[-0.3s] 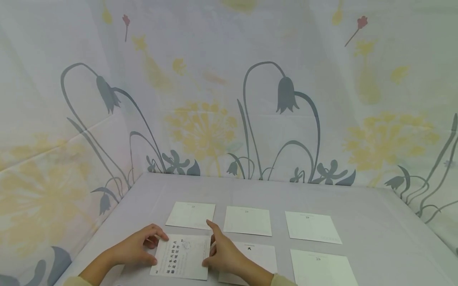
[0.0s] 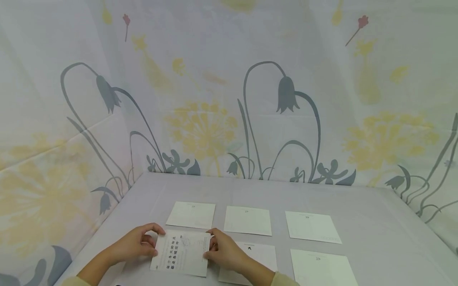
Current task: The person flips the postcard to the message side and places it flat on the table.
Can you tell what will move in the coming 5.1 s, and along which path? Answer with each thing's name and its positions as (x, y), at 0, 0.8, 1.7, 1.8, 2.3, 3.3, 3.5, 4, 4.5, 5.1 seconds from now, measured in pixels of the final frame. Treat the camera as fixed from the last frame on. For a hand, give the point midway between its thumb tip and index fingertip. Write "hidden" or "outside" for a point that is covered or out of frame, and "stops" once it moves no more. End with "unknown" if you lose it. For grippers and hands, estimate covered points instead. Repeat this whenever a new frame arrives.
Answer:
white postcard: (180, 253) (182, 243) (178, 239) (178, 239) (178, 242) (178, 251) stops
left hand: (164, 244) (160, 236) (158, 232) (158, 231) (160, 229) (162, 237) (162, 239) (161, 238) (168, 232) unknown
right hand: (206, 243) (206, 243) (208, 239) (207, 239) (207, 237) (208, 242) (209, 243) (211, 243) (217, 237) unknown

